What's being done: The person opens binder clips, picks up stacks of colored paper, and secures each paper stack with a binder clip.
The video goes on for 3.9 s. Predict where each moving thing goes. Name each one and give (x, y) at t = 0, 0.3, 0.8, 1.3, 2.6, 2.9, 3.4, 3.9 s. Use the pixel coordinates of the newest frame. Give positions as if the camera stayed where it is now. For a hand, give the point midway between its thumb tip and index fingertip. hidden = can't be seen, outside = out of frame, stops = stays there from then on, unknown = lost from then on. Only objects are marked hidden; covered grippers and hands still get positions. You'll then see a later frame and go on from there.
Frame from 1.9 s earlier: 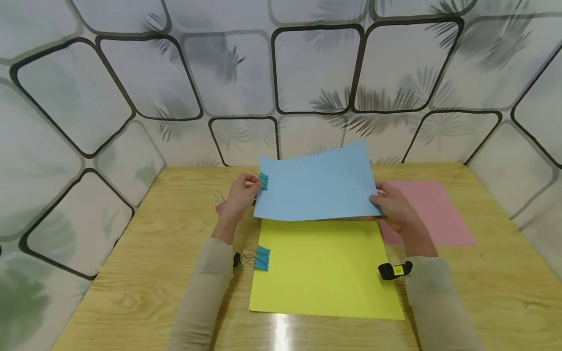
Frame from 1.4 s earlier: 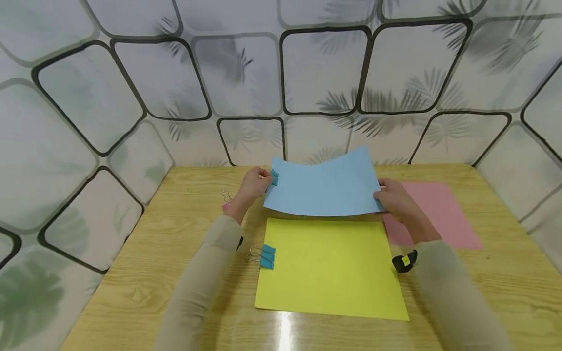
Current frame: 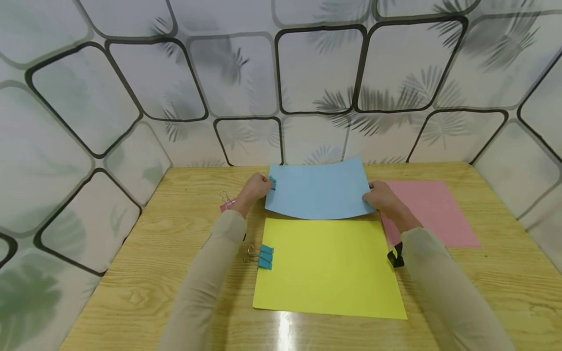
right hand: (366, 191) (367, 193) (368, 194) (377, 192) (376, 191) (372, 193) (379, 193) (407, 191)

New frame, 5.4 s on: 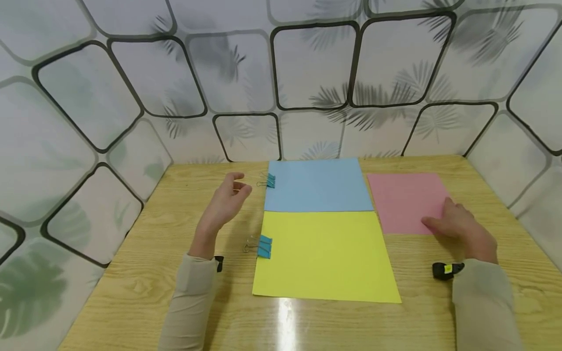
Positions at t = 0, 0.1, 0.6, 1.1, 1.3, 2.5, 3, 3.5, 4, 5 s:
pink paper stack: (412, 203) (412, 203) (412, 203) (412, 204) (412, 205) (410, 202) (416, 203) (426, 206) stops
left hand: (249, 179) (248, 180) (249, 179) (247, 180) (247, 180) (229, 180) (221, 181) (221, 180) (224, 185) (223, 189)
right hand: (436, 209) (436, 210) (434, 222) (436, 219) (437, 218) (437, 207) (441, 208) (447, 208) stops

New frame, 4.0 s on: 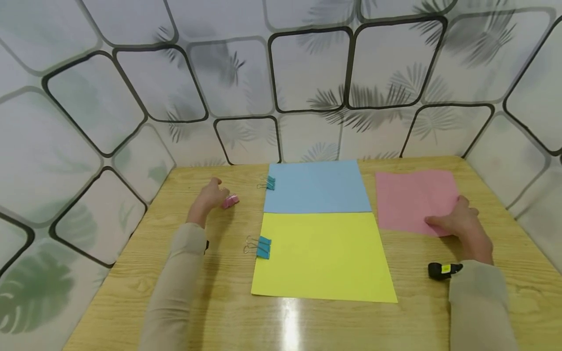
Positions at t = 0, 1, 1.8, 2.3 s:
pink binder clip: (231, 202) (232, 193) (227, 186) (220, 187)

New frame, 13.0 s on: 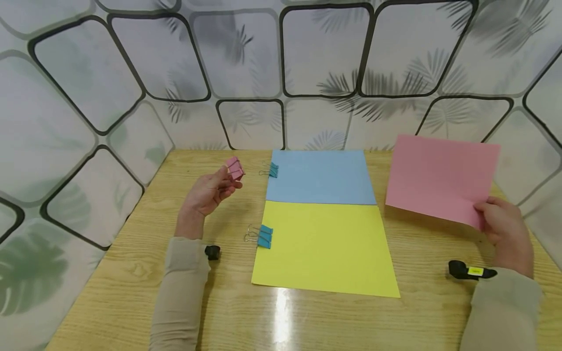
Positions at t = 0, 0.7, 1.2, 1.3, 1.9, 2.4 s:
pink paper stack: hidden (422, 157) (375, 159) (363, 160) (329, 171) (325, 174)
pink binder clip: (234, 169) (245, 170) (256, 172) (256, 173) (259, 175) (267, 179)
left hand: (231, 172) (241, 173) (250, 175) (250, 176) (254, 179) (258, 182)

